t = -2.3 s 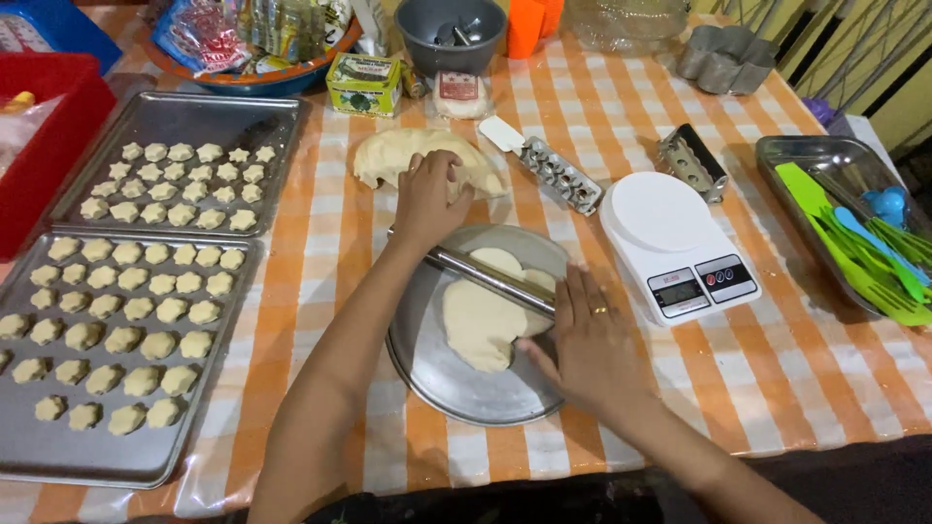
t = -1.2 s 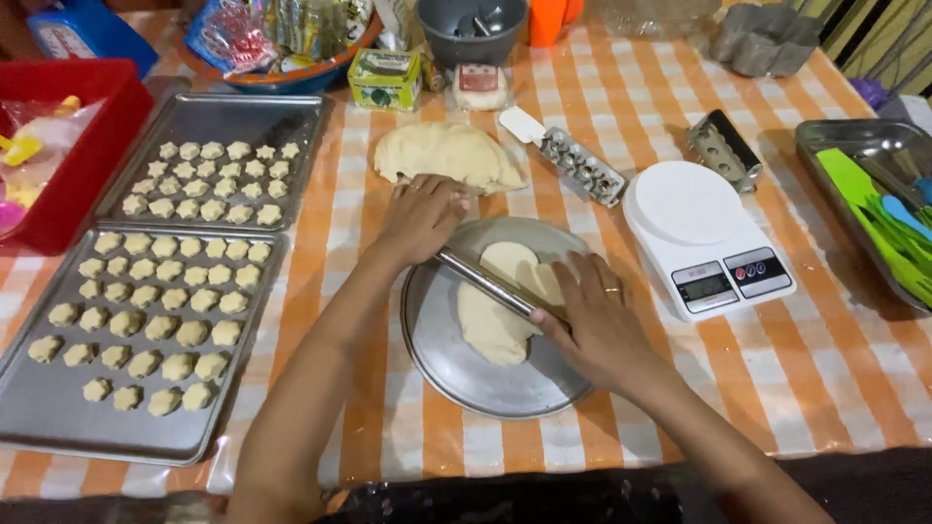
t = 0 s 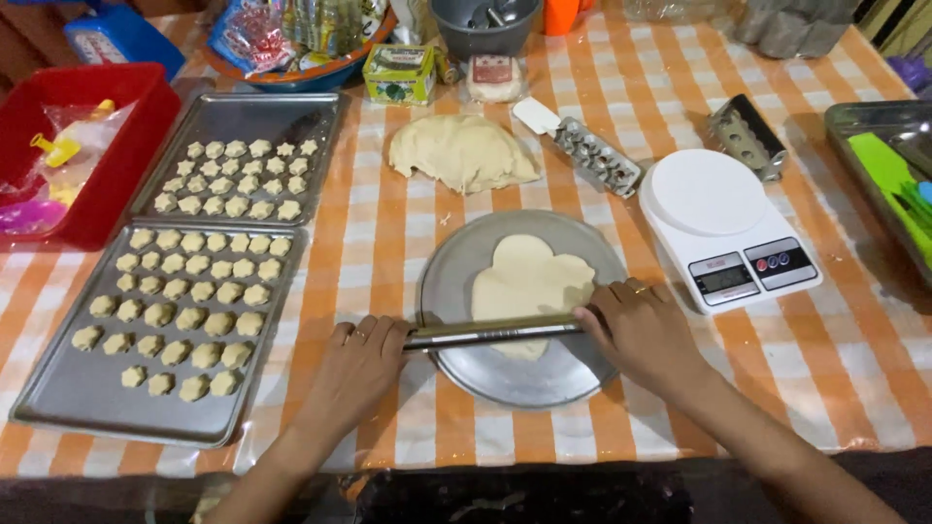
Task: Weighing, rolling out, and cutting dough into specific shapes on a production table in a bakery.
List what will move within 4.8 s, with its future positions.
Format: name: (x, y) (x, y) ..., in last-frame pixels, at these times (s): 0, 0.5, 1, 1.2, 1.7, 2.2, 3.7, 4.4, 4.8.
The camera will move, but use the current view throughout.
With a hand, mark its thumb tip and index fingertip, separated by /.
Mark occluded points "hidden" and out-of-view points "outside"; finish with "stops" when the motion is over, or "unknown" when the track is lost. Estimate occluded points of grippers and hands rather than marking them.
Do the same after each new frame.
steel rolling pin: (495, 332) (528, 311) (546, 329) (552, 333) (563, 341) (537, 318) (507, 286) (497, 259) (481, 254)
left hand: (399, 346)/(401, 329) (474, 372)/(453, 340) (552, 472)/(495, 387) (559, 487)/(501, 398) (556, 467)/(497, 402) (521, 380)/(457, 330) (457, 311)/(436, 276) (459, 297)/(434, 261) (424, 278)/(410, 253)
right hand: (576, 315)/(598, 310) (584, 237)/(587, 246) (602, 275)/(594, 234) (605, 299)/(610, 247) (614, 328)/(631, 265) (527, 263)/(530, 213) (505, 206)/(508, 175) (506, 168)/(501, 131) (503, 162)/(494, 123)

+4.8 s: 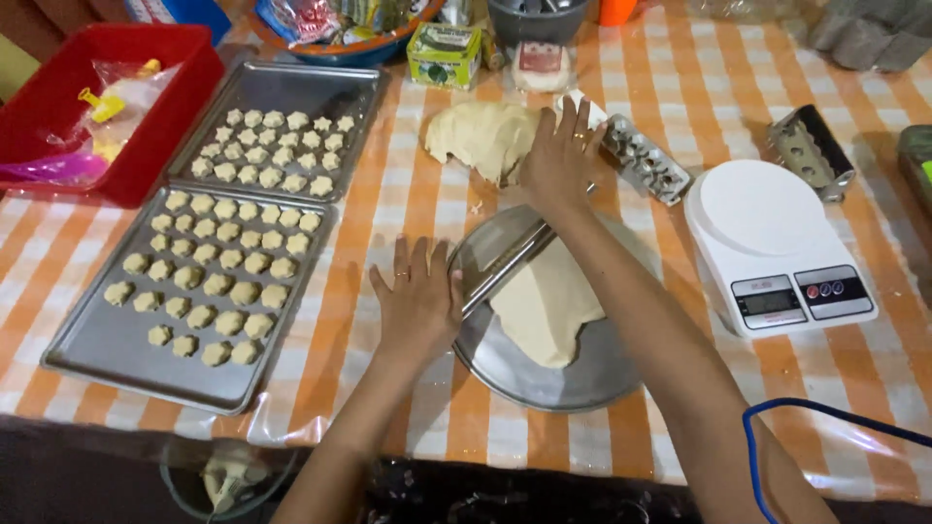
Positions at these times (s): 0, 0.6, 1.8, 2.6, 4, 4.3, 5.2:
steel rolling pin: (517, 255) (513, 258) (517, 237) (541, 283) (607, 300) (597, 333) (585, 378)
left hand: (457, 275)/(444, 246) (445, 262)/(436, 246) (453, 182)/(450, 175) (481, 310)/(459, 284) (559, 284)/(534, 268) (548, 321)/(549, 275) (522, 296)/(523, 297)
right hand: (549, 160)/(544, 119) (545, 161)/(557, 132) (589, 166)/(595, 140) (623, 298)/(621, 260) (708, 289)/(712, 305) (648, 390)/(674, 351) (663, 441)/(655, 418)

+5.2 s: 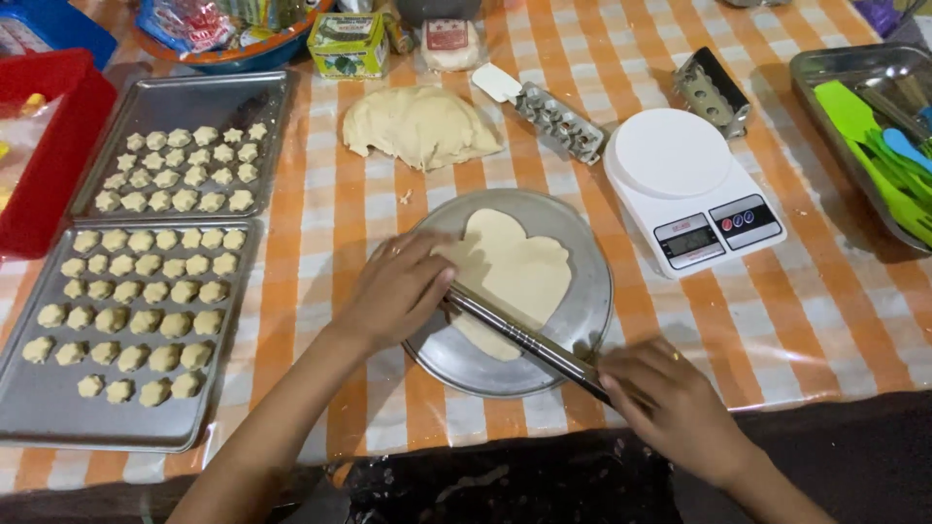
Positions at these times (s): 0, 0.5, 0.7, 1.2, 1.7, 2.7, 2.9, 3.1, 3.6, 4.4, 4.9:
steel rolling pin: (524, 341) (505, 347) (493, 357) (514, 342) (538, 318) (499, 335) (486, 343) (505, 358) (520, 283) (524, 252) (531, 244)
left hand: (450, 273)/(456, 274) (449, 306)/(444, 251) (439, 333)/(435, 283) (471, 302)/(445, 248) (498, 241)/(473, 207) (459, 317)/(441, 243) (441, 331)/(430, 266) (391, 328)/(430, 297) (469, 247)/(442, 243) (464, 181)/(461, 184) (462, 168)/(455, 188)
right hand: (604, 385)/(594, 366) (562, 393)/(587, 380) (556, 415)/(563, 375) (559, 402)/(576, 331) (591, 322)/(605, 291) (532, 409)/(558, 334) (537, 426)/(540, 362) (566, 410)/(550, 363) (570, 299)/(550, 272) (596, 199)/(599, 206) (609, 193)/(616, 221)

